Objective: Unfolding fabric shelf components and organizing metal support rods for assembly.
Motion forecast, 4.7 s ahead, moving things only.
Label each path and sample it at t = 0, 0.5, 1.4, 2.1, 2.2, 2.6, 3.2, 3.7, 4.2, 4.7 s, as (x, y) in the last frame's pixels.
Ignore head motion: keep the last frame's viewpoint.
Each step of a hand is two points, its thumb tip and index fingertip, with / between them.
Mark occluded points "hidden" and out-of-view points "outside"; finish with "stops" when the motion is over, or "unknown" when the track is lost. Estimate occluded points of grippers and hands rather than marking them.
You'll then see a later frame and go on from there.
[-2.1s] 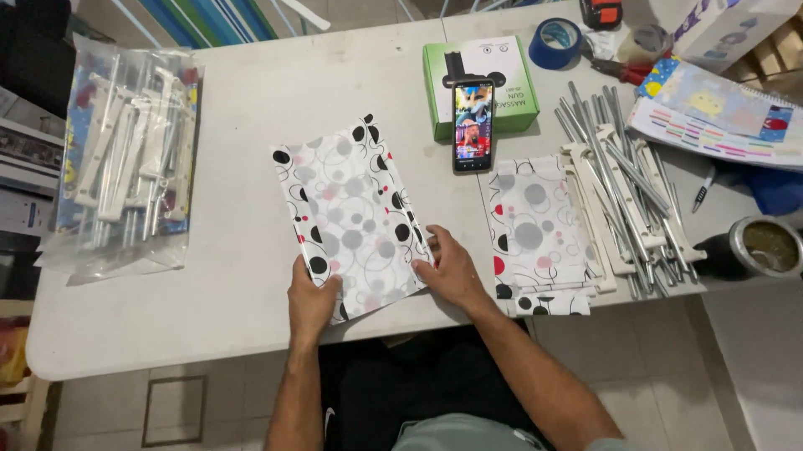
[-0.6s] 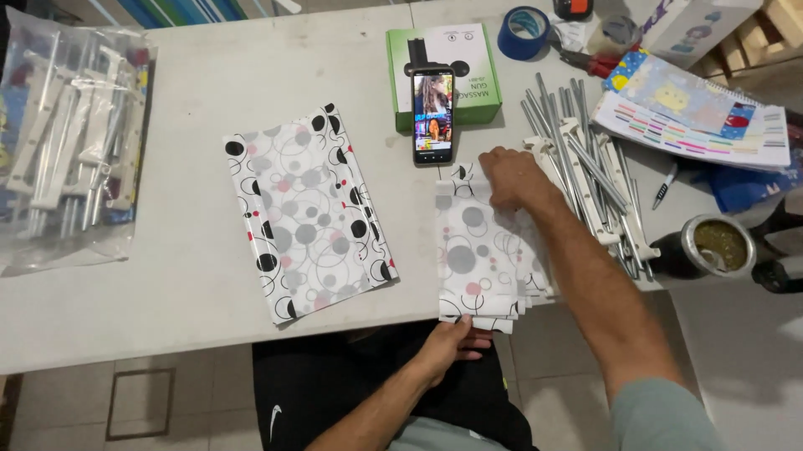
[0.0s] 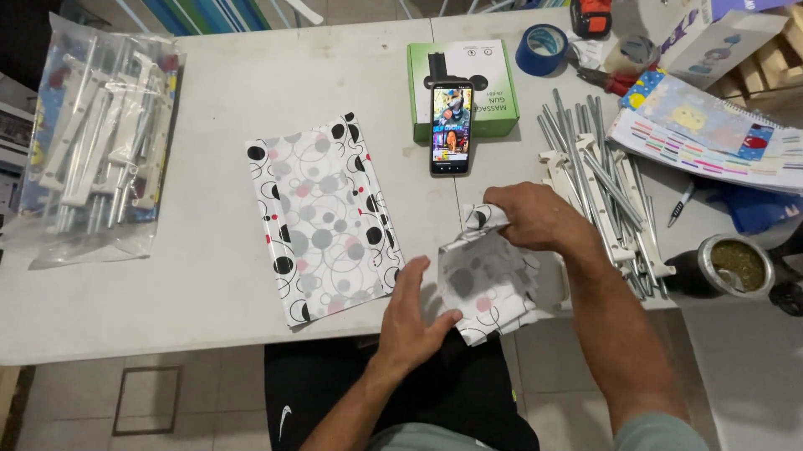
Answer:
small folded stack of circle-patterned fabric: (489, 276) (486, 246) (477, 258) (312, 232) (312, 229) (314, 232) stops
left hand: (461, 317)/(430, 266) (417, 303)/(421, 281) (424, 294)/(420, 282) (315, 314)/(310, 300) (321, 305)/(311, 285) (314, 301)/(301, 277) (362, 370)/(366, 348) (346, 378)/(348, 354) (336, 388)/(332, 367) (332, 383)/(330, 365)
right hand: (512, 225)/(491, 212) (516, 244)/(538, 217) (521, 264)/(523, 237) (323, 163)/(322, 131) (318, 169)/(325, 134) (373, 267)/(382, 238) (591, 203)/(605, 191) (509, 257)/(527, 230) (462, 283)/(478, 261) (462, 280)/(477, 259)

